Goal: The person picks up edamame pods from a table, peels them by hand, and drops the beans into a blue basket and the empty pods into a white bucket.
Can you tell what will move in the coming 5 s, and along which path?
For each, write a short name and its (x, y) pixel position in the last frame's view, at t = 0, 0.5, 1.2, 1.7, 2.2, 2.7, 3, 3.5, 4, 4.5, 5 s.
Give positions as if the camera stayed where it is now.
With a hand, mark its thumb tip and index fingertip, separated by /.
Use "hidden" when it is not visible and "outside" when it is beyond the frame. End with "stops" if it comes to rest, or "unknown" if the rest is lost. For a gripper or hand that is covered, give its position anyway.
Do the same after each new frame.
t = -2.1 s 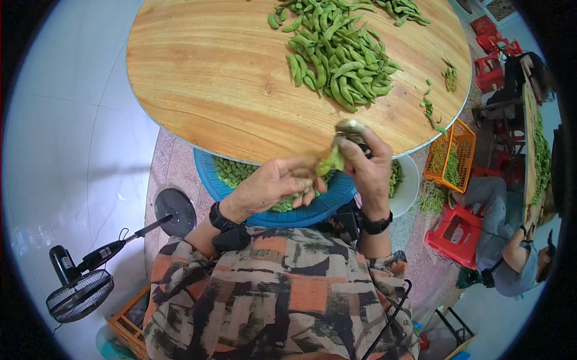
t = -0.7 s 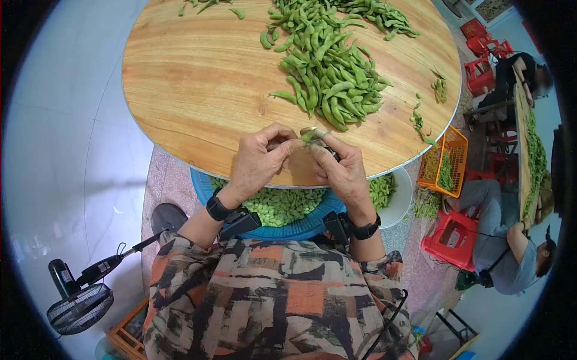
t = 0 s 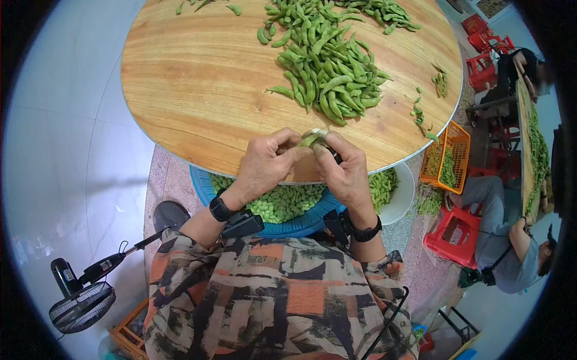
small dark-handled blade: (332, 153) (321, 158) (364, 149) (420, 193) (378, 158) (334, 141) (338, 143) (327, 151) (412, 173) (423, 183) (340, 145)
green edamame pod: (307, 141) (307, 134) (341, 146) hidden hidden hidden hidden hidden hidden hidden hidden
green edamame pod: (282, 91) (282, 91) (282, 91) (282, 91) (283, 89) (309, 129) (311, 137) (309, 134) (395, 159) hidden hidden
long green edamame pod: hidden hidden hidden hidden hidden hidden hidden hidden hidden (301, 89) (316, 126)
left hand: (305, 152)/(303, 149) (302, 132)/(307, 146) (288, 191)/(304, 189) (306, 165)/(308, 159) (277, 94)/(281, 85) (302, 130)/(304, 133) (304, 136)/(305, 142) (305, 140)/(304, 140) (282, 190)/(301, 187) (293, 92)/(304, 83) (301, 139)/(305, 136)
right hand: (317, 149)/(310, 139) (314, 146)/(311, 134) (353, 146)/(344, 135) (420, 194)/(420, 183) (368, 154)/(363, 139) (319, 137)/(312, 125) (326, 146)/(314, 138) (318, 146)/(313, 130) (404, 165)/(403, 151) (419, 179)/(420, 166) (324, 143)/(313, 134)

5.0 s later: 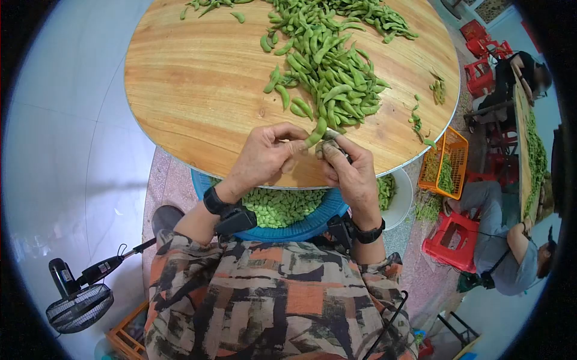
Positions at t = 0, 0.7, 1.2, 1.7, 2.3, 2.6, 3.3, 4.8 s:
small dark-handled blade: (341, 151) (339, 157) (341, 161) (338, 158) (333, 166) (332, 164) (328, 154) (419, 198)
long green edamame pod: (317, 132) (323, 154) (311, 142) (306, 146) (293, 160) (293, 163) (293, 154) hidden
left hand: (303, 145)/(306, 142) (312, 165)/(313, 164) (307, 146)/(313, 146) (300, 139)/(307, 144) (299, 146)/(308, 148) (304, 153)/(308, 151) (302, 155)/(305, 160) (278, 94)/(286, 86)
right hand: (325, 149)/(315, 141) (329, 159)/(321, 158) (327, 157)/(325, 143) (319, 158)/(316, 144) (314, 167)/(311, 151) (315, 163)/(316, 138) (316, 154)/(309, 135) (412, 197)/(412, 191)

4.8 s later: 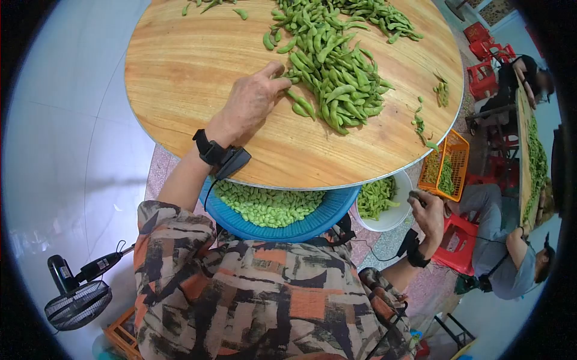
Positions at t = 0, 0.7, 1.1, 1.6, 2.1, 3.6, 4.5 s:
small dark-handled blade: (420, 201) (339, 153) (343, 157) (340, 167) (322, 175) (335, 146) (337, 164)
green edamame pod: (283, 90) (315, 144) (318, 149) (315, 157) (307, 152) hidden hidden
green edamame pod: (306, 105) (306, 105) (306, 105) (306, 105) (306, 105) (310, 137) (313, 152)
left hand: (281, 93)/(289, 85) (303, 151)/(305, 147) (305, 153)/(308, 150) (314, 167)/(312, 160) (304, 153)/(310, 160) (295, 138)/(300, 139) (310, 162)/(308, 164)
right hand: (413, 200)/(413, 193) (327, 149)/(316, 138) (330, 155)/(317, 145) (325, 163)/(318, 154) (316, 169)/(314, 153) (321, 141)/(309, 131) (324, 159)/(319, 151)

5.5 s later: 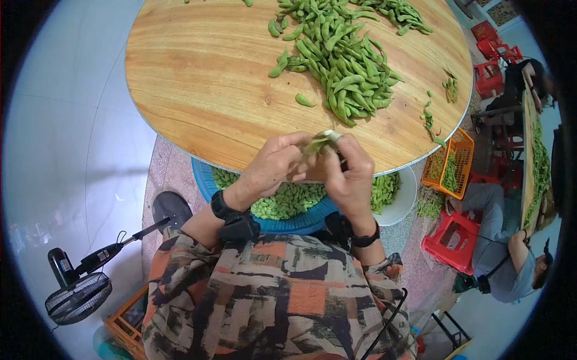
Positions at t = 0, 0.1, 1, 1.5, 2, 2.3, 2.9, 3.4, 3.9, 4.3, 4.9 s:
small dark-handled blade: (341, 160) (357, 160) (342, 146) (339, 147) (331, 160) (337, 154) (331, 165) (355, 166) (421, 189) (344, 146) (342, 156)
green edamame pod: (316, 145) (331, 152) hidden hidden hidden hidden hidden hidden hidden hidden hidden
short green edamame pod: (305, 101) (305, 101) (320, 135) (321, 143) (310, 143) (312, 141) (311, 148) (334, 160) hidden hidden hidden
green edamame pod: (278, 68) (278, 68) (278, 68) (278, 68) (278, 68) (278, 68) (278, 68) (278, 68) (276, 70) (316, 131) (321, 157)
left hand: (304, 152)/(321, 144) (306, 166)/(326, 156) (312, 141)/(309, 134) (307, 143)/(312, 131) (296, 148)/(308, 125) (299, 153)/(303, 132) (300, 155)/(306, 144) (297, 159)/(311, 152) (276, 67)/(272, 61) (303, 141)/(305, 135) (308, 166)/(312, 162)
right hand: (329, 149)/(326, 137) (342, 155)/(336, 144) (326, 140)/(315, 131) (329, 146)/(316, 142) (317, 151)/(315, 143) (318, 154)/(311, 152) (320, 160)/(317, 150) (340, 165)/(334, 156) (414, 186)/(411, 175) (328, 143)/(318, 132) (329, 154)/(316, 148)

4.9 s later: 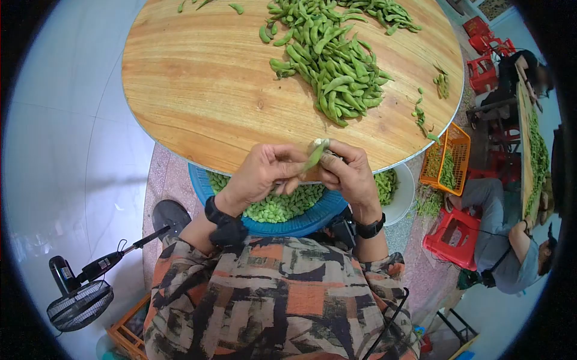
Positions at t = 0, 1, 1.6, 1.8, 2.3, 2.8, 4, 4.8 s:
small dark-handled blade: (334, 156) (336, 165) (332, 170) (327, 172) (321, 173) (330, 166) (338, 148) (333, 167)
green edamame pod: (279, 65) (279, 65) (279, 65) (279, 65) (279, 65) (279, 65) (303, 119) (309, 155)
left hand: (300, 167)/(305, 163) (308, 169)/(308, 157) (296, 147)/(305, 155) (299, 145)/(310, 151) (301, 156)/(312, 152) (295, 157)/(313, 148) (297, 125)/(294, 119) (306, 161)/(306, 146)
right hand: (321, 154)/(308, 149) (321, 162)/(316, 152) (322, 159)/(318, 149) (320, 160)/(321, 148) (315, 160)/(316, 146) (320, 155)/(318, 144) (327, 142)/(319, 129) (316, 166)/(311, 161)

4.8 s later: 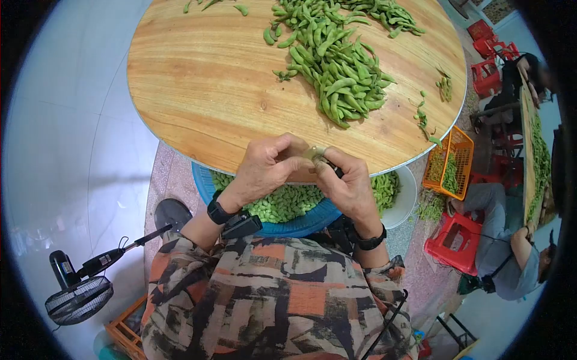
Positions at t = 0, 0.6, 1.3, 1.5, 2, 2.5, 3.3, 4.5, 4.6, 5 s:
small dark-handled blade: (334, 168) (346, 184) (393, 169) (338, 141) hidden hidden hidden (346, 152) (347, 154) (344, 160)
green edamame pod: (310, 156) (323, 172) hidden hidden hidden hidden hidden hidden hidden hidden
small edamame pod: (289, 74) (289, 74) (292, 87) (308, 122) (313, 145) hidden hidden hidden hidden hidden
small dark green pod scrap: (281, 76) (281, 76) (287, 97) (290, 102) (290, 102) (290, 102) hidden hidden hidden hidden
left hand: (307, 162)/(308, 147) (297, 185)/(317, 178) (285, 89)/(283, 87) (300, 123)/(303, 121) (303, 140)/(306, 142) (284, 199)/(283, 193) (301, 122)/(301, 114) (311, 140)/(313, 139) (310, 146)/(311, 148) (322, 156)/(320, 154)
right hand: (317, 167)/(312, 162) (335, 179)/(330, 169) (384, 167)/(378, 154) (326, 135)/(320, 122) (325, 143)/(311, 137) (305, 198)/(294, 191) (378, 156)/(373, 145) (330, 146)/(321, 134) (331, 150)/(320, 140) (330, 155)/(324, 144)

